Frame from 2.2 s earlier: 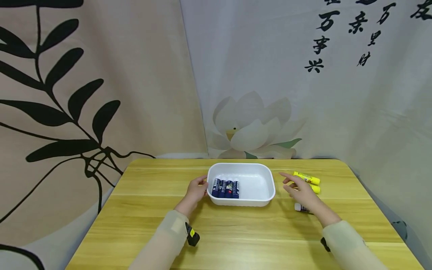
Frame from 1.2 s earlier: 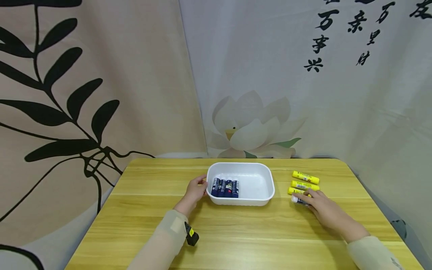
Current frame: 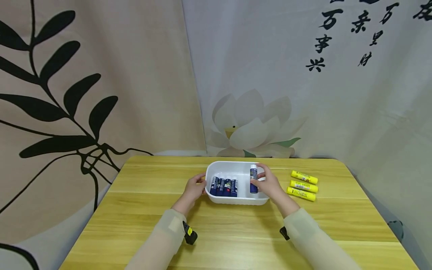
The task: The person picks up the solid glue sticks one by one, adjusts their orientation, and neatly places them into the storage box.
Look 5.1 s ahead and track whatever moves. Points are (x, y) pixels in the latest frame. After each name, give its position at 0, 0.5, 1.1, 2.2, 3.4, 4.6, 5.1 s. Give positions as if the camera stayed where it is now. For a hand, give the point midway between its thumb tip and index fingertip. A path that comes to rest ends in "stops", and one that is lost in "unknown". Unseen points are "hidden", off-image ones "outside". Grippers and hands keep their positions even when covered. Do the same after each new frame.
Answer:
blue glue stick with white cap: (254, 178) (242, 186) stops
yellow glue stick: (301, 194) (301, 194) (301, 194) (301, 194) (290, 181) (252, 181) (249, 186)
right hand: (249, 172) (237, 181) (236, 180) (280, 186) (282, 180) (246, 174) (242, 181)

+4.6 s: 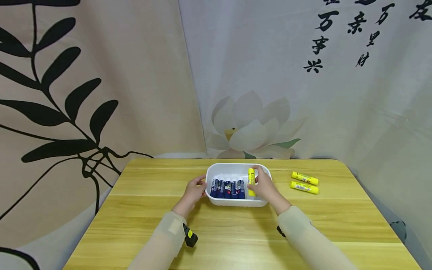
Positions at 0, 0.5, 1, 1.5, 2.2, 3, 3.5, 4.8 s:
yellow glue stick: (304, 187) (304, 187) (304, 187) (304, 187) (304, 187) (304, 187) (302, 188) (286, 177)
right hand: (246, 176) (243, 183) (241, 182) (250, 174) (287, 181) (296, 184) (295, 183) (283, 169)

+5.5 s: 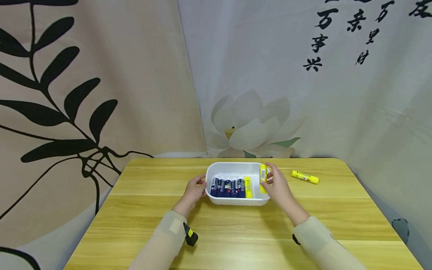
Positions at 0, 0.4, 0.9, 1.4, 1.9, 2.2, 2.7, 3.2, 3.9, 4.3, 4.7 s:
yellow glue stick: (263, 178) (255, 185) stops
yellow glue stick: (305, 177) (305, 177) (305, 177) (305, 177) (305, 177) (305, 177) (304, 177) (304, 178) (299, 173) (292, 174) (279, 175)
right hand: (259, 172) (250, 178) (252, 184) (247, 177) (274, 167) (286, 172) (293, 173) (298, 173) (291, 169) (288, 168) (276, 171)

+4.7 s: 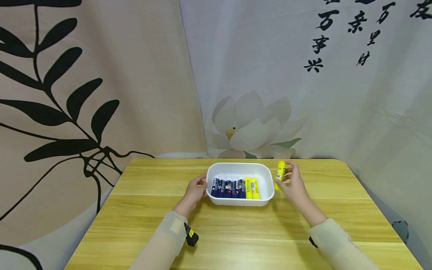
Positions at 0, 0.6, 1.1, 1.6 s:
yellow glue stick: (279, 175) (261, 180) hidden hidden
right hand: (276, 172) (256, 175) (254, 181) (253, 190)

